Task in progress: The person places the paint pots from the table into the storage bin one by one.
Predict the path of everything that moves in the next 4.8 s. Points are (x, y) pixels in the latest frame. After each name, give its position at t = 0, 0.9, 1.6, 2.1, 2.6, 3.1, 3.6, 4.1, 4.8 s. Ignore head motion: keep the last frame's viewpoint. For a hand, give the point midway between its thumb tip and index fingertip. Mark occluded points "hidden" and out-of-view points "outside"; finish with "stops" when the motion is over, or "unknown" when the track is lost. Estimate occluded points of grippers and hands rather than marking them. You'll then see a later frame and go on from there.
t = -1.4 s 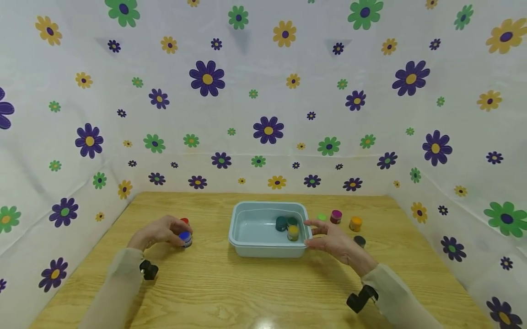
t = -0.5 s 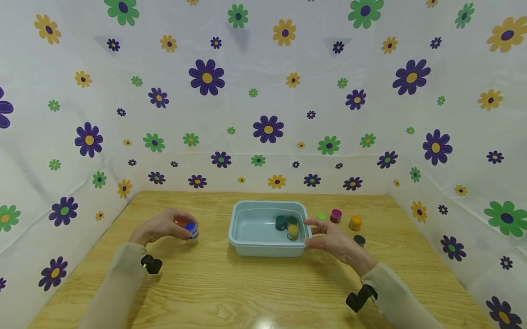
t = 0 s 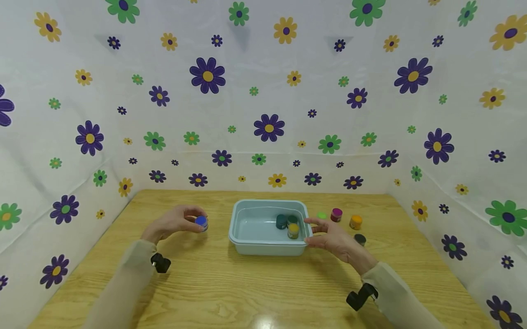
blue-lidded paint pot: (202, 223) (216, 209) (227, 203) (241, 207) (254, 213) (264, 216) (270, 220) (275, 225) (278, 230)
left hand: (208, 221) (224, 208) (234, 201) (247, 206) (260, 212) (270, 216) (275, 220) (280, 224) (281, 229)

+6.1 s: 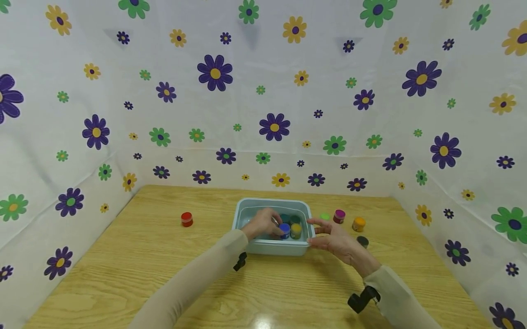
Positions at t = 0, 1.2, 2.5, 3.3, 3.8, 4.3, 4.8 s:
left hand: (284, 228) (282, 221) (248, 207) (227, 205) (211, 201) (196, 204) (193, 210)

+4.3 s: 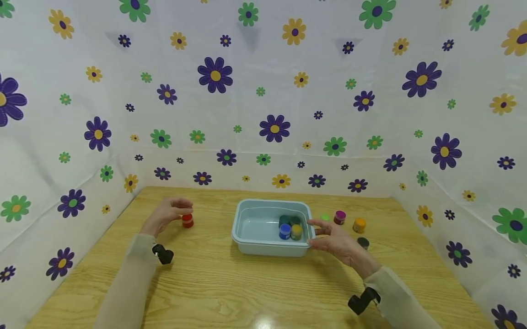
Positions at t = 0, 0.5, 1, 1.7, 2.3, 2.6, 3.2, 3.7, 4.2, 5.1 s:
red-lidded paint pot: (187, 220) (187, 220) (187, 220) (189, 218) (199, 213) (207, 209) (218, 204) (228, 204) (242, 206) (266, 214)
left hand: (196, 205) (194, 211) (194, 216) (196, 217) (206, 210) (212, 206) (224, 202) (234, 201) (247, 204) (271, 213)

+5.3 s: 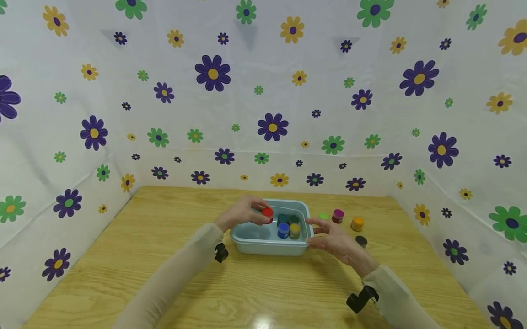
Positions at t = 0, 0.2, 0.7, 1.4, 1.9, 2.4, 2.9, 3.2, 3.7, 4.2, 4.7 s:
left hand: (272, 214) (274, 215) (275, 221) (272, 222) (271, 218) (271, 217) (271, 208) (268, 202) (263, 199) (251, 203) (240, 209)
right hand: (307, 228) (306, 228) (306, 228) (306, 228) (306, 228) (306, 227) (306, 228) (306, 227) (310, 227) (316, 225) (328, 217)

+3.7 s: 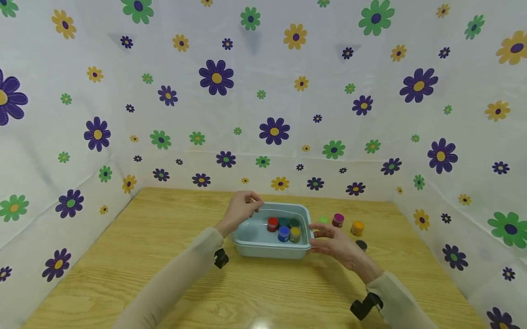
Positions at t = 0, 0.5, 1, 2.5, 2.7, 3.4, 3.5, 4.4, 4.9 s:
emerald green-lidded paint pot: hidden hidden (334, 243) (331, 245) (330, 246) (326, 242) (325, 239) (311, 226) (293, 228)
left hand: (264, 202) (253, 206) (241, 211) (240, 219) stops
right hand: (310, 230) (316, 228) (329, 221) (326, 237) (326, 240) (321, 236) (320, 234) (306, 223) (289, 225)

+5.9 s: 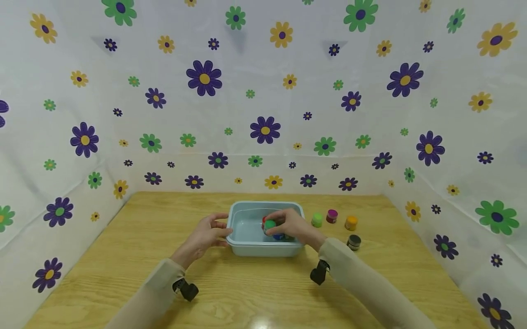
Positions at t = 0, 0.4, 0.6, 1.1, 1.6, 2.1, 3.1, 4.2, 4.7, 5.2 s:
right hand: (267, 224) (266, 224) (265, 227) (266, 228) (265, 229) (266, 226) (285, 212) (321, 215) (336, 219) (348, 229)

